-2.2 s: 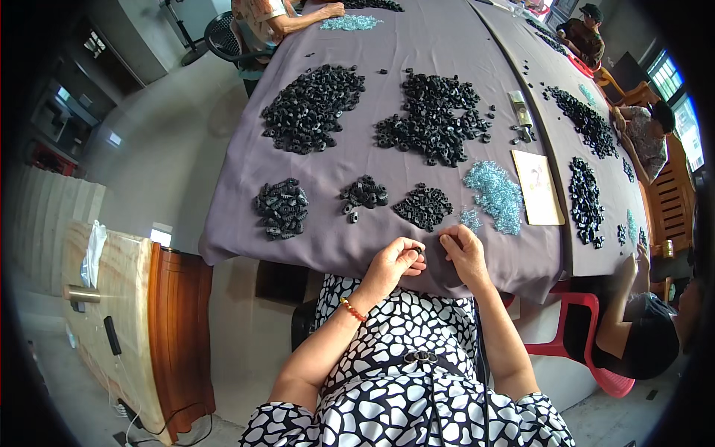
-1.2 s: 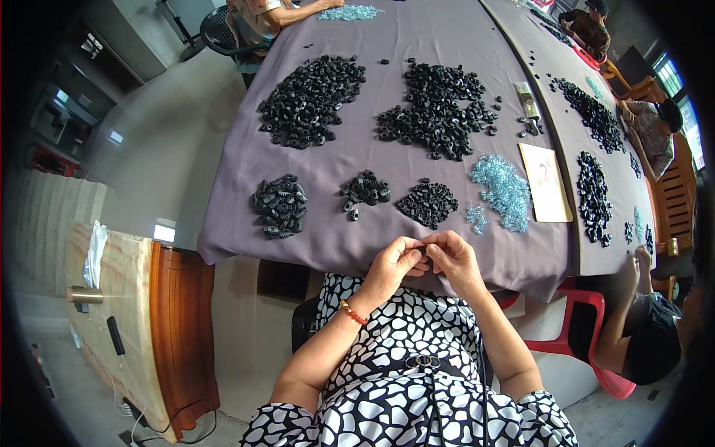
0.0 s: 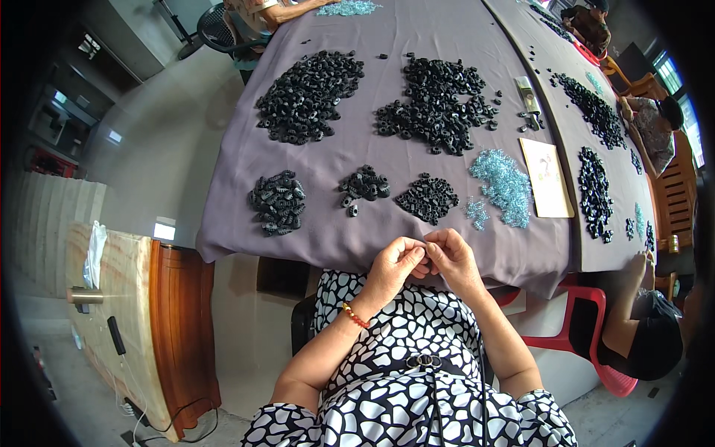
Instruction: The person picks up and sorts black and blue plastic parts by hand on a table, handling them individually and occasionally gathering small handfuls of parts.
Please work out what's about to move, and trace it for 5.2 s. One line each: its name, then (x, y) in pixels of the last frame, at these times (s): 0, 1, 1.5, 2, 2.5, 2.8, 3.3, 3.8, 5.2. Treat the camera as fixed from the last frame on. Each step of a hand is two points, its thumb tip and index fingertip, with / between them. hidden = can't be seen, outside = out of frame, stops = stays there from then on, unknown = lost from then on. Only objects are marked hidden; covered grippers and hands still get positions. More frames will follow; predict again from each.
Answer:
right hand: (429, 241)/(426, 241) (428, 240)/(431, 248) (428, 240)/(430, 254) (429, 239)/(432, 256) (430, 239)/(431, 259) (431, 240)/(429, 257) (430, 244)/(437, 257) (430, 246)/(438, 257) (422, 262)/(434, 249)

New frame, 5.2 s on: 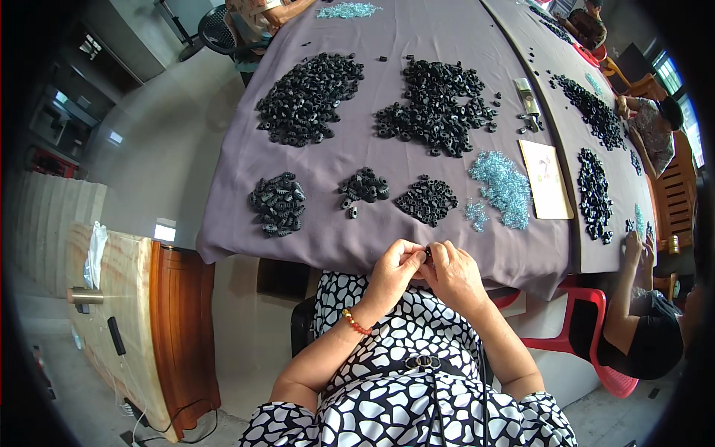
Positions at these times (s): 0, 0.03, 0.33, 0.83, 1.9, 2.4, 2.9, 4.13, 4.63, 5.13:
black plastic part: (427, 254) (427, 254) (426, 250) (424, 252) (405, 244) (408, 247) (418, 245) (417, 245) (419, 248) (426, 250)
left hand: (420, 250)/(423, 248) (420, 250)/(423, 249) (423, 252)/(428, 241) (424, 256)/(431, 239) (414, 247)/(411, 234) (417, 250)/(415, 236) (416, 251)/(427, 234) stops
right hand: (421, 263)/(433, 250) (421, 264)/(432, 250) (421, 265)/(433, 250) (422, 266)/(433, 246) (429, 247)/(433, 239) (430, 245)/(432, 239) (430, 246)/(432, 241) (425, 261)/(434, 236) (419, 268)/(428, 243) (425, 262)/(431, 239)

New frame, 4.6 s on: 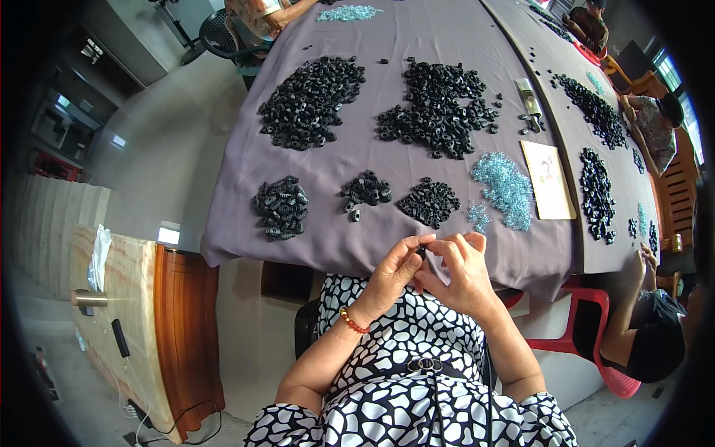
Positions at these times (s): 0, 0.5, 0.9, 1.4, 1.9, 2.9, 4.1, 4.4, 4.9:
left hand: (420, 254)/(433, 235) (427, 258)/(433, 234) (428, 261)/(433, 234) (428, 264)/(434, 241) (426, 263)/(434, 243) (427, 266)/(432, 245) (421, 244)/(427, 238) (428, 246)/(432, 235) (413, 236)/(420, 235)
right hand: (422, 271)/(431, 245) (428, 264)/(433, 241) (429, 267)/(434, 249) (427, 267)/(436, 253) (427, 267)/(437, 263) (423, 270)/(436, 262) (443, 238)/(448, 241) stops

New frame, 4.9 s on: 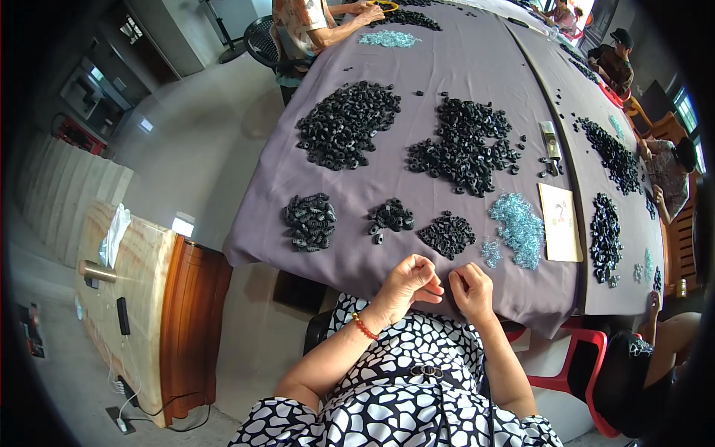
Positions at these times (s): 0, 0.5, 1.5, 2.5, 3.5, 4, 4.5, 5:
left hand: (429, 264)/(435, 264) (409, 251)/(418, 253) (369, 217)/(367, 213) (422, 209)/(414, 210) (425, 231)/(414, 235) (437, 269)/(440, 282) (341, 222)/(337, 199) (337, 221)/(327, 196)
right hand: (454, 271)/(458, 273) (454, 271)/(457, 272) (453, 272)/(456, 274) (452, 274)/(454, 275) (452, 274)/(455, 276) (438, 283)/(441, 271) (448, 275)/(450, 267) (447, 276)/(450, 268)

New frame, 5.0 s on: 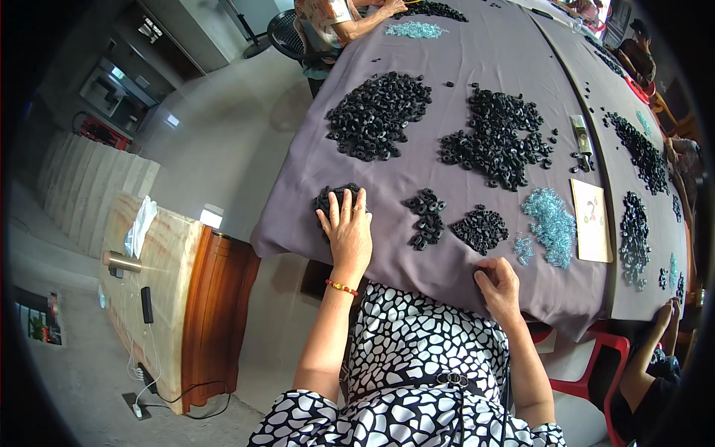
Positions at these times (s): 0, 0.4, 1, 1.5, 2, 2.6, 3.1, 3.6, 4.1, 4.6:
left hand: (368, 213)/(358, 187) (427, 236)/(425, 216) (470, 260)/(467, 253) (480, 266)/(478, 261) (478, 265)/(478, 259) (475, 265)/(476, 266) stops
right hand: (478, 272)/(482, 263) (480, 267)/(480, 260) (475, 273)/(479, 264) (475, 274)/(477, 266) (477, 271)/(479, 264) (527, 269)/(528, 257) (520, 273)/(522, 261) (524, 267)/(525, 257) (521, 267)/(523, 260) (518, 265)/(521, 259)

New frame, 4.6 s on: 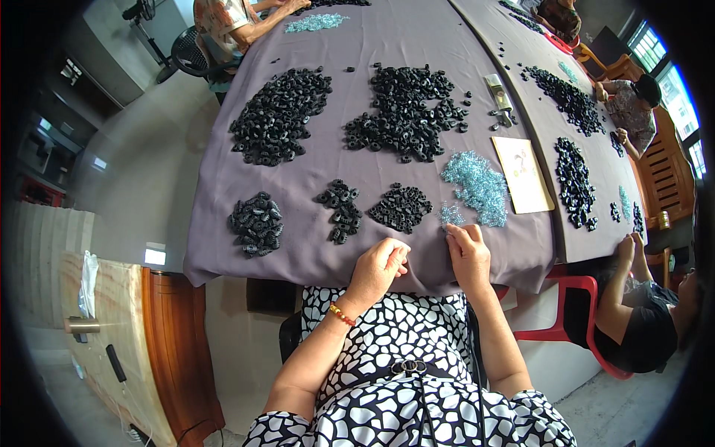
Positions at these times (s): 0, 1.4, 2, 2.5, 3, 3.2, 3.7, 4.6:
left hand: (404, 246)/(406, 247) (417, 237)/(420, 247) (449, 236)/(447, 231) (444, 232)/(441, 235) stops
right hand: (451, 235)/(453, 228) (460, 228)/(458, 230) (456, 228)/(459, 239) (457, 231)/(454, 230) (457, 229)/(456, 228) (456, 231)/(455, 225) (474, 284)/(474, 283) (450, 276)/(458, 274)

